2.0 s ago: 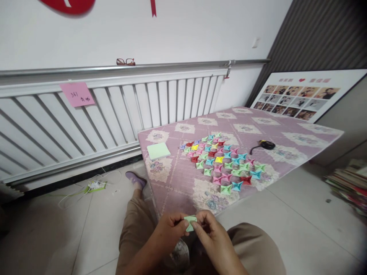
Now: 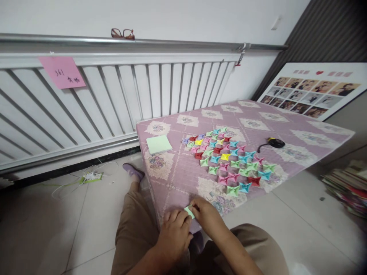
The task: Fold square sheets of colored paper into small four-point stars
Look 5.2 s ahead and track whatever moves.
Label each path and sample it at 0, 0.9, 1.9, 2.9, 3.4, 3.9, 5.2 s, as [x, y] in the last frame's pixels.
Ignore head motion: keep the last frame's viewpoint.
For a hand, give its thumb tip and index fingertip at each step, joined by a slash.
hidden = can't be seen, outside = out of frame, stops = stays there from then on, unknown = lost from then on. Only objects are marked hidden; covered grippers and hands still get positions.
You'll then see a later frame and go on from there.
left hand: [190, 233]/[193, 217] [185, 209]/[187, 207] [186, 207]/[189, 208] [187, 211]/[185, 212] [187, 214]/[183, 216] [186, 217]/[189, 215] [184, 222]/[187, 215]
right hand: [192, 207]/[191, 209] [195, 210]/[193, 211] [197, 211]/[196, 212] [195, 211]/[196, 217] [196, 217]/[193, 216] [196, 218]/[192, 216] [194, 227]/[188, 215]

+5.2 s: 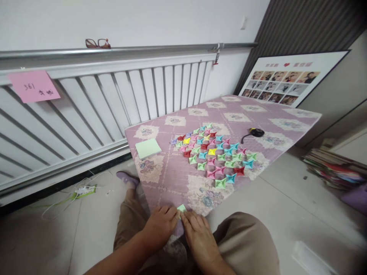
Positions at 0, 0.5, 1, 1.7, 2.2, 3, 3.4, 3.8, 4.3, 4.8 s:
light green folded paper star: [181, 209] [181, 210] [182, 214] [179, 217] [177, 216] [177, 214] stops
left hand: [176, 221]/[179, 213] [174, 216]/[178, 213] [177, 211]/[178, 212] [173, 213]/[173, 216] [173, 212]/[173, 212] [175, 218]/[176, 223] unknown
right hand: [186, 224]/[180, 213] [184, 218]/[182, 214] [184, 208]/[183, 214] [183, 217]/[178, 217] [181, 221]/[178, 216] [182, 220]/[180, 220] [182, 217]/[180, 217] [181, 212]/[182, 217] [180, 208]/[185, 215] [180, 209]/[186, 215]

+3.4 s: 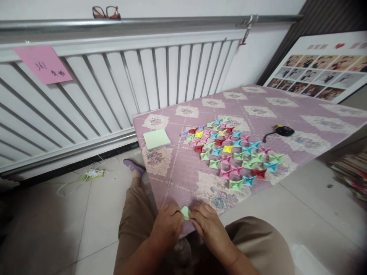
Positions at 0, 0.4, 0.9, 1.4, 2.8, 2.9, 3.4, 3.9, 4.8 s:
light green folded paper star: [185, 212] [185, 211] [185, 210] [185, 210] [187, 212] [186, 212] [186, 210] [185, 216] [198, 200]
right hand: [191, 217]/[188, 217] [190, 212]/[191, 217] [189, 207]/[194, 215] [189, 208]/[194, 215] [196, 228]/[190, 215] [194, 230]/[190, 216] [198, 229]/[190, 213] [193, 213]/[191, 218] [208, 197]/[209, 207]

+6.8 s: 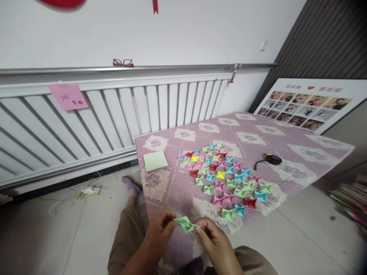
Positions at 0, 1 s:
light green folded paper star: [185, 224] [181, 232]
left hand: [174, 221]/[176, 220] [175, 233]/[180, 235]
right hand: [195, 225]/[197, 232] [187, 230]/[184, 235]

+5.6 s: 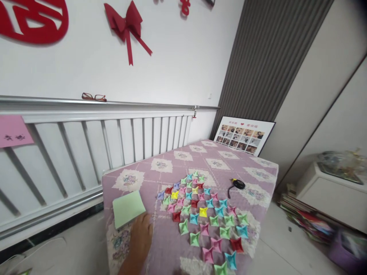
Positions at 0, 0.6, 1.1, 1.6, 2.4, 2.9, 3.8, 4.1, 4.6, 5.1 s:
lavender paper sheet: hidden hidden [137, 205] [137, 206] [140, 209] [140, 205] [153, 255] [155, 255] [156, 267] [159, 263]
green-topped stack of paper squares: [128, 209] [128, 202] [125, 199] [124, 199] [127, 201] [127, 200] [127, 207] stops
left hand: [149, 224]/[152, 215] [132, 215]/[135, 208] [129, 206]/[130, 211] [129, 206]/[130, 211] [133, 209]/[134, 209] [130, 208]/[134, 208] outside/[152, 247] [145, 274]/[156, 274] outside outside/[159, 261]

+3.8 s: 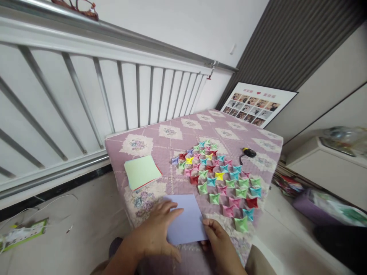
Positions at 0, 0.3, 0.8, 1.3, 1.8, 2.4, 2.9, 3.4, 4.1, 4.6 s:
lavender paper sheet: [186, 218] [186, 218] [190, 228] [191, 224] [186, 223] stops
left hand: [179, 258]/[183, 211] [178, 233]/[187, 231] [178, 240]/[186, 244] [184, 238]/[190, 222] [194, 267]/[195, 228] [193, 268]/[193, 226] [199, 273]/[193, 227] unknown
right hand: [202, 222]/[202, 224] [207, 230]/[207, 227] [206, 246]/[205, 249] [200, 225]/[204, 232] [201, 223]/[201, 220] [201, 222]/[202, 216] [200, 222]/[202, 215] [200, 222]/[202, 216] [198, 240]/[190, 231] [189, 253]/[182, 233]

